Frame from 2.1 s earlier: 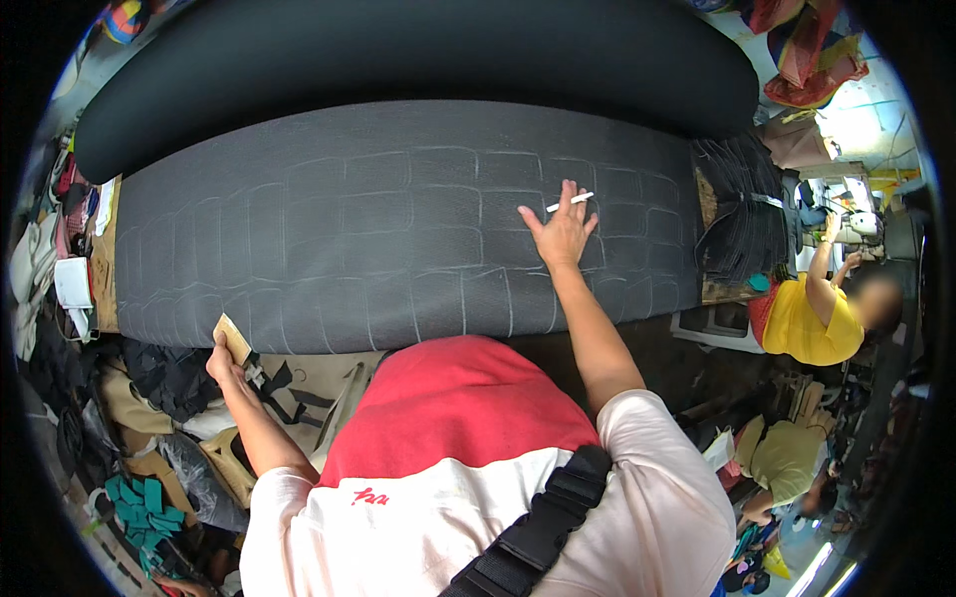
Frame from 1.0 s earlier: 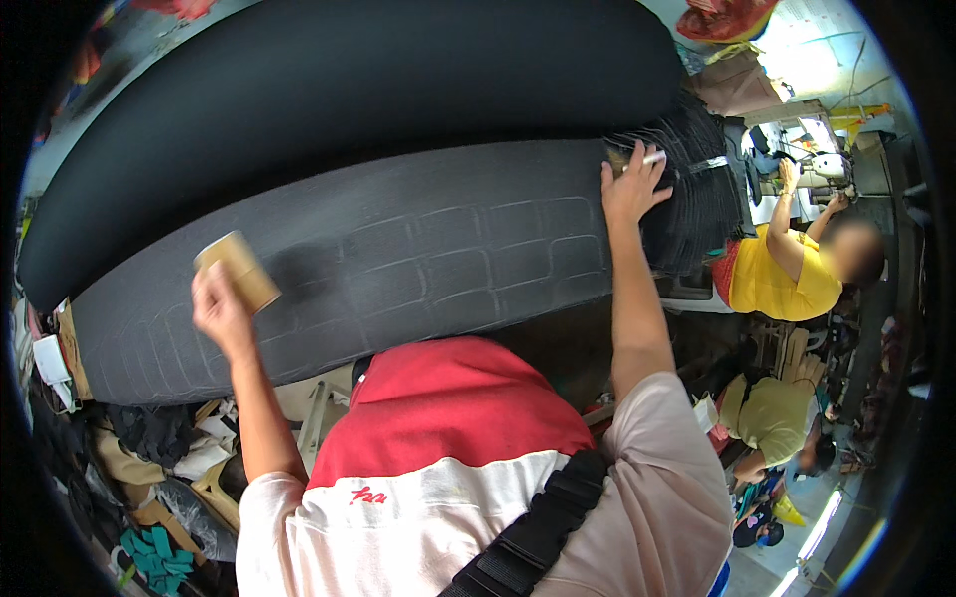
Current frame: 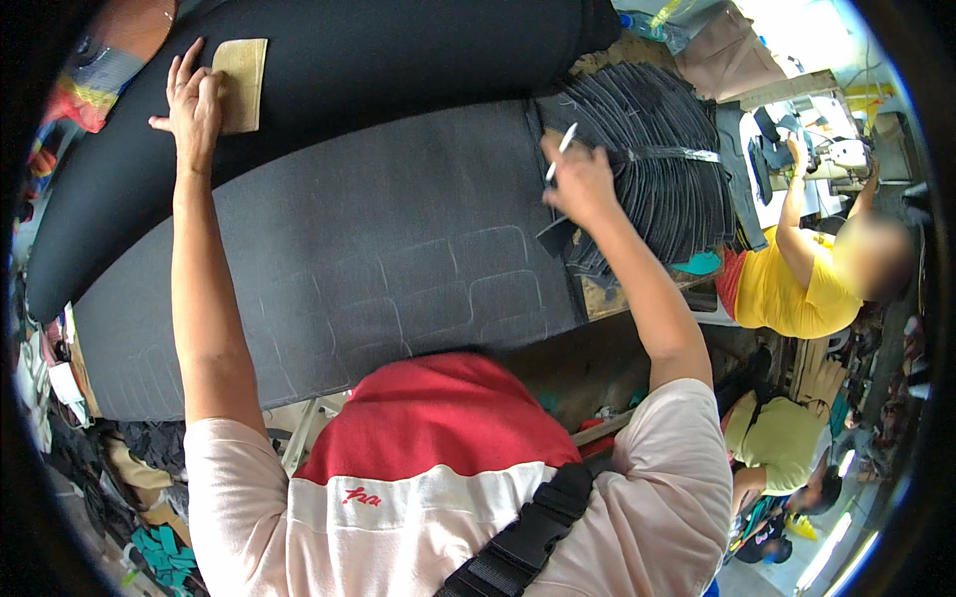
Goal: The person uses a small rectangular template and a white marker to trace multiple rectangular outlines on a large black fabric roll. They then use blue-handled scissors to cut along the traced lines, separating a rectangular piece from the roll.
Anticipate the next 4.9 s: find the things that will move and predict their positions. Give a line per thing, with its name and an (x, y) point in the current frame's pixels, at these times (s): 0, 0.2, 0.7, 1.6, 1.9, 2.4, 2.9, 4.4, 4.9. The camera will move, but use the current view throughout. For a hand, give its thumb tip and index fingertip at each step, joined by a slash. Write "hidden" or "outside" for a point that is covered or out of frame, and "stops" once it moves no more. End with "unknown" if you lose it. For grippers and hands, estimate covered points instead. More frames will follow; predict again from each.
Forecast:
tan cardboard template: (239, 85) (291, 112) (482, 203) (474, 241) (495, 240) (495, 241) (500, 234) (483, 250) (432, 250)
white marker: (562, 151) (580, 203) (560, 215) (494, 229) (538, 231) (585, 209) (487, 257) (489, 299) (531, 243)
black fabric roll with unrolled, marked length: (351, 239) (370, 261) (370, 261) (318, 309) (327, 299) stops
tied bundle of dark fabric pieces: (650, 167) (659, 187) stops
left hand: (210, 68)/(220, 64) (257, 104)/(257, 95) (411, 208)/(402, 201) (208, 410)/(226, 426) (200, 359)/(184, 361) (528, 309)/(520, 259) (536, 307)/(521, 273) (480, 230)/(466, 223) (466, 314)/(454, 269)
right hand: (560, 180)/(549, 146) (595, 240)/(577, 215) (527, 229)/(546, 204) (447, 253)/(479, 214) (499, 251)/(521, 219) (592, 197)/(572, 193) (482, 265)/(481, 256) (480, 301)/(478, 294) (525, 239)/(523, 229)

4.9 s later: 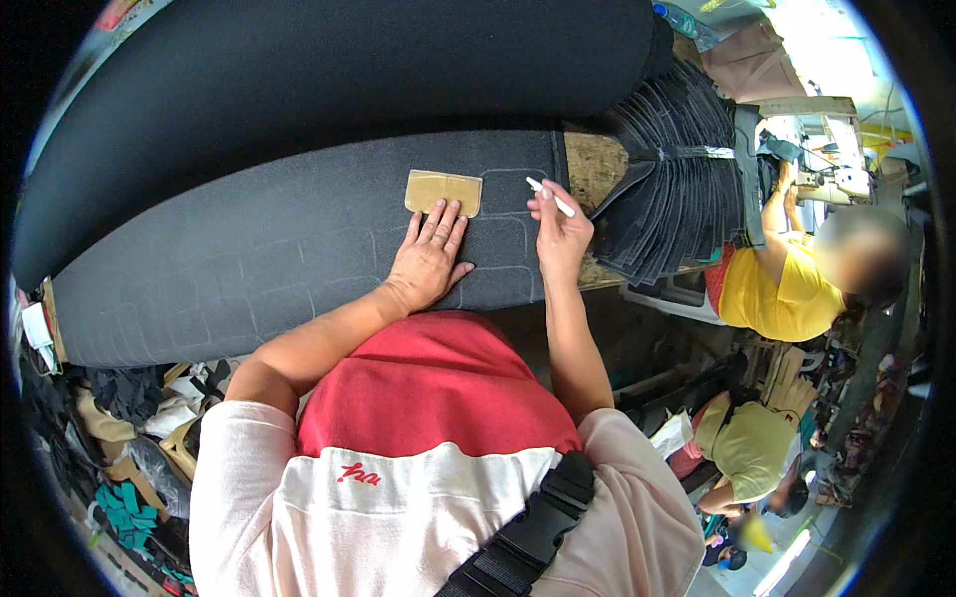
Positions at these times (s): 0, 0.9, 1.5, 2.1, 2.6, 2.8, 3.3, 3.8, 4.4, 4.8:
tan cardboard template: (444, 193) (429, 198) (454, 191) (371, 185) (373, 197) (373, 196) (358, 197) (351, 186) (144, 268) (140, 220)
white marker: (550, 197) (418, 172) (436, 221) (439, 192) (472, 171) (399, 182) (344, 173) (462, 192) (481, 217) (493, 137)
black fabric roll with unrolled, marked length: (329, 234) (329, 234) (329, 234) (329, 234) (329, 234) (329, 234) (329, 234) (329, 234) (258, 257) (229, 255)
left hand: (471, 264)/(464, 216) (477, 267)/(462, 230) (430, 169)/(430, 150) (358, 186)/(367, 201) (404, 273)/(395, 218) (407, 272)/(397, 219) (406, 272)/(396, 224) (381, 247)/(374, 203) (207, 275)/(164, 248) (185, 226)/(154, 202)
right hand: (545, 191)/(543, 182) (412, 171)/(413, 169) (426, 221)/(430, 220) (406, 209)/(424, 177) (458, 167)/(460, 159) (389, 184)/(390, 177) (332, 183)/(335, 178) (456, 187)/(454, 182) (421, 241)/(485, 197) (433, 136)/(502, 127)

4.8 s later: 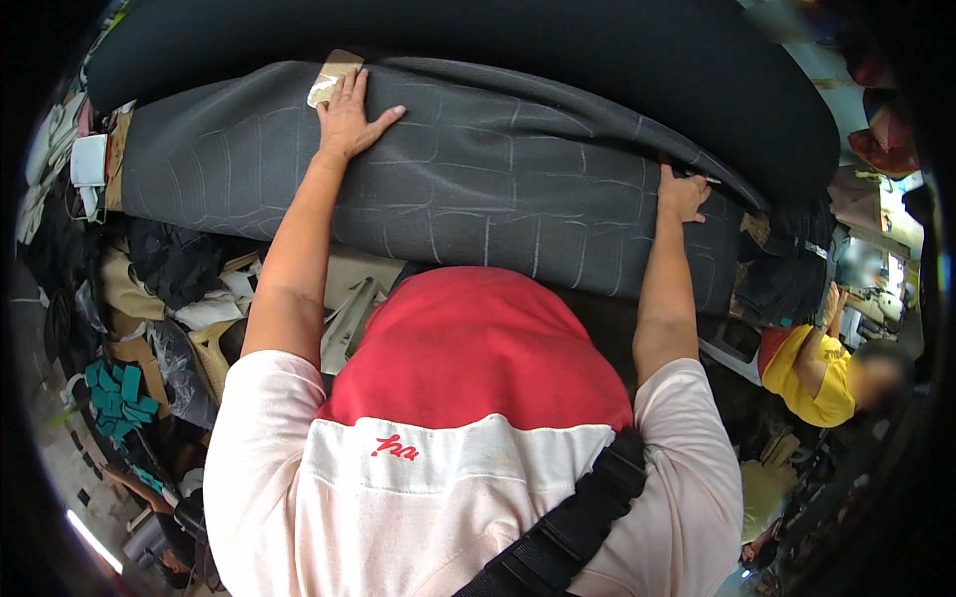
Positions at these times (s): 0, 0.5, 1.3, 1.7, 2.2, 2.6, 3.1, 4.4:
tan cardboard template: (335, 79) (328, 126) (511, 209) (501, 216) (618, 240) (616, 199) (616, 213) (341, 223)
white marker: (702, 179) (710, 215) (718, 277) (655, 271) (636, 256) (650, 226) (686, 274) (366, 206)
black fabric roll with unrolled, marked length: (441, 164) (459, 167) (489, 173) (494, 168) (503, 163) (491, 156) (495, 159) (403, 162)
left hand: (397, 111)/(360, 70) (335, 130)/(338, 126) (516, 219)/(496, 210) (507, 224)/(496, 218) (616, 251)/(619, 229) (618, 207)/(623, 175) (616, 221)/(620, 191) (351, 227)/(340, 195)

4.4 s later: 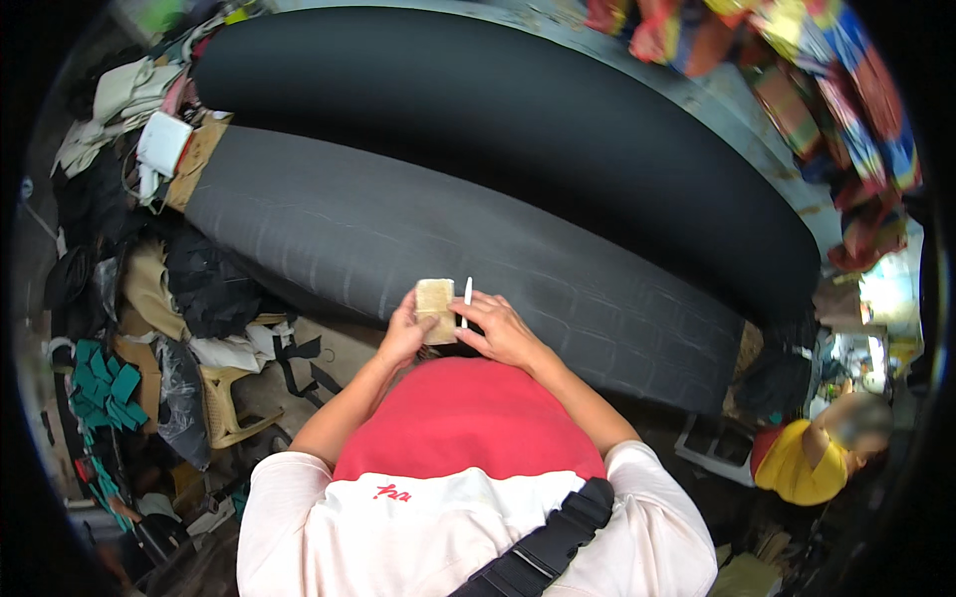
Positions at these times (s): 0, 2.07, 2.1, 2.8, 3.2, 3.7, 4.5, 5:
tan cardboard template: (436, 310) (204, 173) (204, 171) hidden hidden hidden hidden hidden
white marker: (466, 301) (226, 134) (220, 133) (211, 122) (211, 122) (211, 122) hidden hidden
blue-handled scissors: hidden (211, 120) (206, 120) (353, 152) (515, 129) (546, 196) (699, 372) (752, 338)
left hand: (437, 316)/(430, 287) (226, 142)/(220, 136) (225, 139)/(219, 132) (239, 111)/(235, 100) (279, 118)/(280, 83) (402, 42)/outside (363, 29)/(333, 18) (651, 178)/(647, 141)
right hand: (461, 332)/(451, 309) (202, 116)/(208, 122) (196, 116)/(200, 125) (344, 161)/(351, 154) (482, 117)/(498, 141) (516, 179)/(524, 196) (683, 377)/(687, 391) (750, 339)/(751, 351)

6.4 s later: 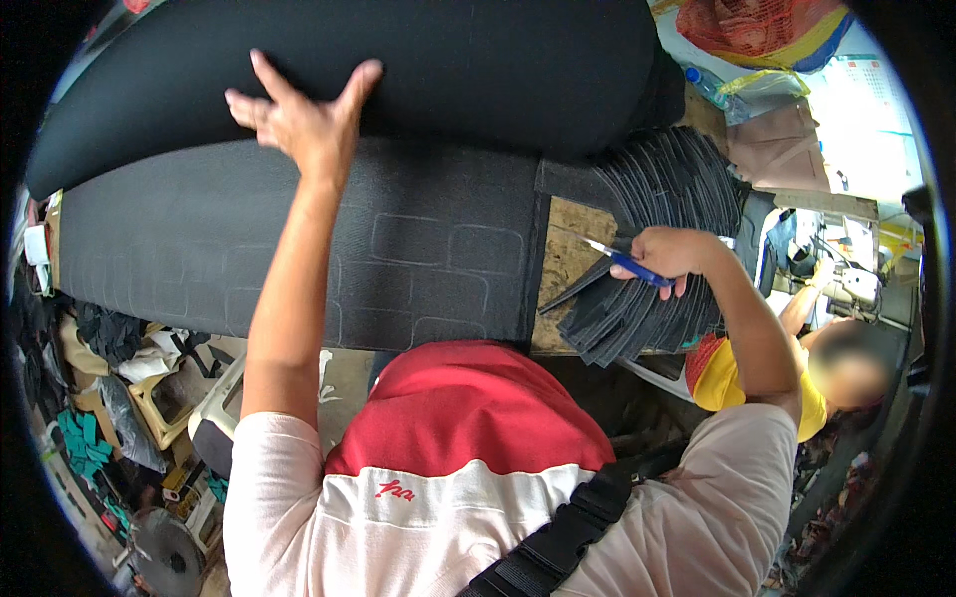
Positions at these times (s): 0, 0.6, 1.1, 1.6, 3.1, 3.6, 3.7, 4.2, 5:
blue-handled scissors: (615, 257) (593, 235) (590, 250) (570, 242) (503, 231) (478, 225) (470, 222) (470, 221) (412, 205)
black fabric roll with unrolled, marked length: (344, 231) (320, 221) (318, 263) (313, 252) (292, 253) (285, 253) (281, 254) (274, 250) (259, 252)
left hand: (384, 77)/(252, 59) (538, 278)/(500, 268) (540, 267)/(524, 273) (544, 264)/(528, 271) (556, 284)/(539, 289) (559, 289)/(542, 292) (560, 289)/(543, 292) (562, 291)/(546, 294) (567, 292)/(552, 292)
right hand: (610, 271)/(653, 283) (589, 253)/(640, 259) (591, 274)/(629, 279) (576, 268)/(608, 263) (516, 262)/(541, 244) (491, 260)/(511, 238) (481, 251)/(505, 235) (490, 258)/(507, 240) (422, 241)/(445, 220)

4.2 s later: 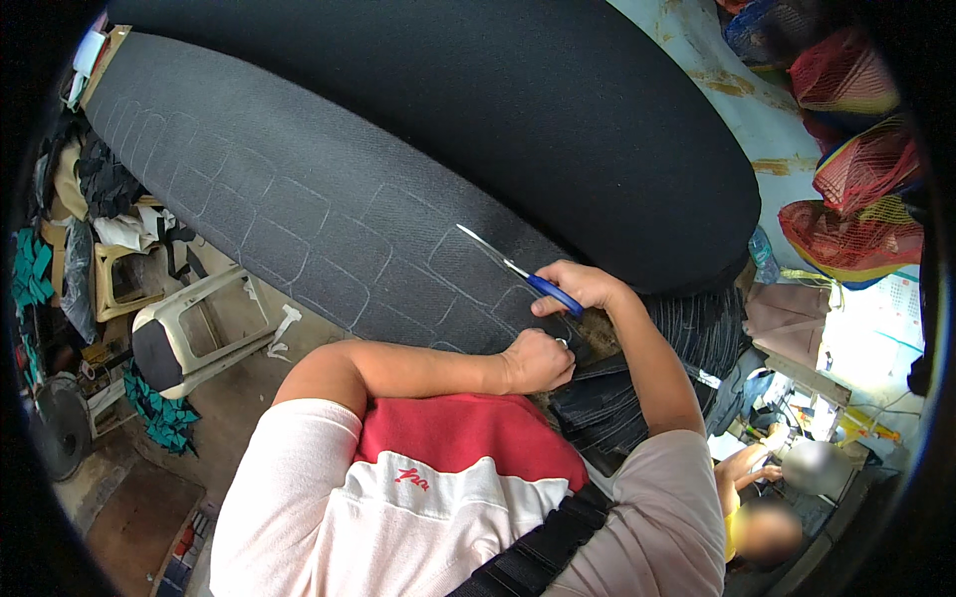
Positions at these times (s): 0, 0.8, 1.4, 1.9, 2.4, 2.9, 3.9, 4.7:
blue-handled scissors: (523, 273) (479, 234) (455, 213) (484, 173) (505, 81) (511, 87) outside (508, 9)
black fabric roll with unrolled, marked length: (321, 201) (302, 195) (299, 191) (313, 185) (313, 146) (299, 149) (278, 148) (322, 180)
left hand: (569, 369)/(553, 365) (572, 370)/(558, 364) (563, 374)/(553, 364) (447, 284)/(458, 244) (416, 219)/(402, 168) (199, 202)/(212, 231) (203, 215)/(191, 211) (444, 339)/(425, 322)
right hand: (527, 315)/(544, 304) (474, 271)/(500, 261) (449, 249)/(478, 245) (486, 195)/(502, 208) (527, 101)/(524, 122) (521, 124)/(521, 123) outside (547, 48)/(524, 44)

